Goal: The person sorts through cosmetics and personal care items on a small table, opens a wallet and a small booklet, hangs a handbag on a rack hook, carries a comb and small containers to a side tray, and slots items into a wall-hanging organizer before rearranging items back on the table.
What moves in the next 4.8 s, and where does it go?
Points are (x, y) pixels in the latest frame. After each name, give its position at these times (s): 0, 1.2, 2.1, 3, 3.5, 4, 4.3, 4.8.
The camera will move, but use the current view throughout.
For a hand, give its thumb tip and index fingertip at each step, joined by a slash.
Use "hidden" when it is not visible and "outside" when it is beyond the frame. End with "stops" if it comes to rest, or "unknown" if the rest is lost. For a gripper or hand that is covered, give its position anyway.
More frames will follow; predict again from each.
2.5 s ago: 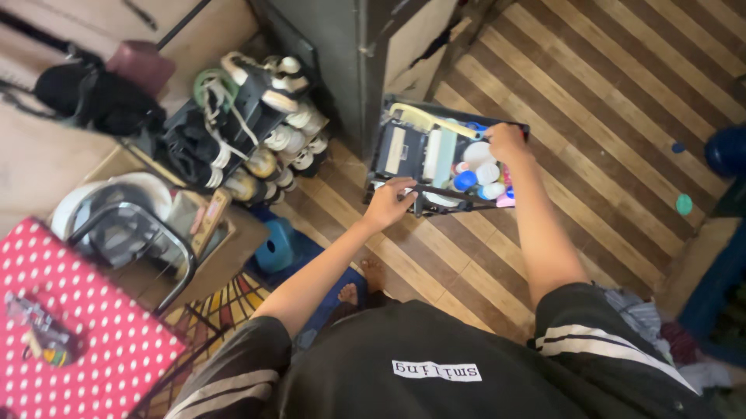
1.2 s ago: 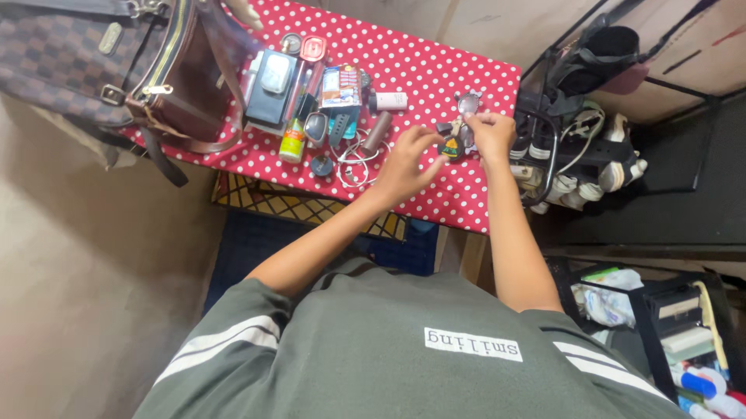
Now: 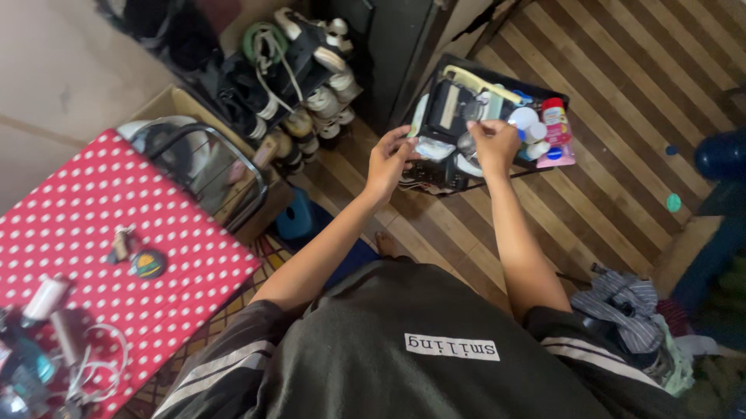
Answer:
red-brown printed sachet: outside outside outside outside (21, 316) (312, 245) (408, 238) (445, 222)
left hand: (410, 142)/(410, 128) (382, 118)/(384, 115) (25, 393)/(7, 398) outside outside (297, 245)/(306, 233) (397, 237)/(400, 226) (438, 241)/(433, 214)
right hand: (468, 123)/(475, 128) (456, 95)/(467, 89) (76, 325)/(40, 344) outside outside (325, 273)/(321, 246) (417, 261)/(413, 237) (452, 240)/(450, 217)

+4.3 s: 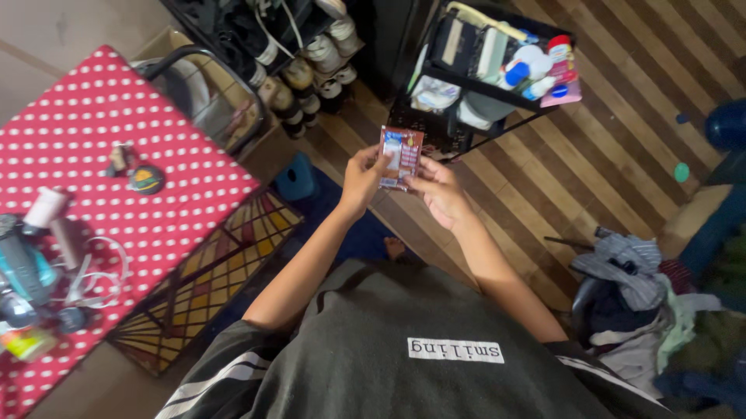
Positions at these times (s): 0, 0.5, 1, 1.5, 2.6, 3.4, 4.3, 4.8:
red-brown printed sachet: (400, 157) (441, 153) (427, 149) (440, 120) (435, 107) (427, 119) (409, 102) hidden
left hand: (388, 154)/(392, 147) (432, 173)/(428, 148) (415, 162)/(414, 143) (431, 133)/(428, 115) (428, 126)/(430, 115) (425, 139)/(428, 131) (377, 152)/(380, 145) (240, 180)/(242, 189)
right hand: (408, 178)/(405, 156) (446, 174)/(446, 153) (433, 161)/(433, 145) (443, 131)/(445, 116) (435, 110)/(440, 100) (435, 128)/(433, 125) (388, 145)/(375, 140) (265, 176)/(258, 172)

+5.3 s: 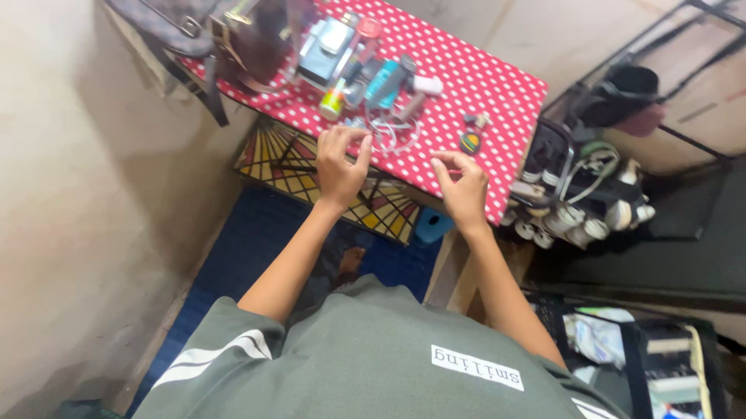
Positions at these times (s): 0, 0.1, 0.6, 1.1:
small silver rectangular case: (335, 36) (335, 36) (322, 41) (460, 84)
left hand: (368, 139)/(365, 137) (345, 118)/(341, 111) (320, 81)/(296, 44) (330, 75)/(296, 53)
right hand: (435, 158)/(434, 152) (413, 132)/(415, 125) (310, 51)/(317, 12) (445, 79)/(468, 57)

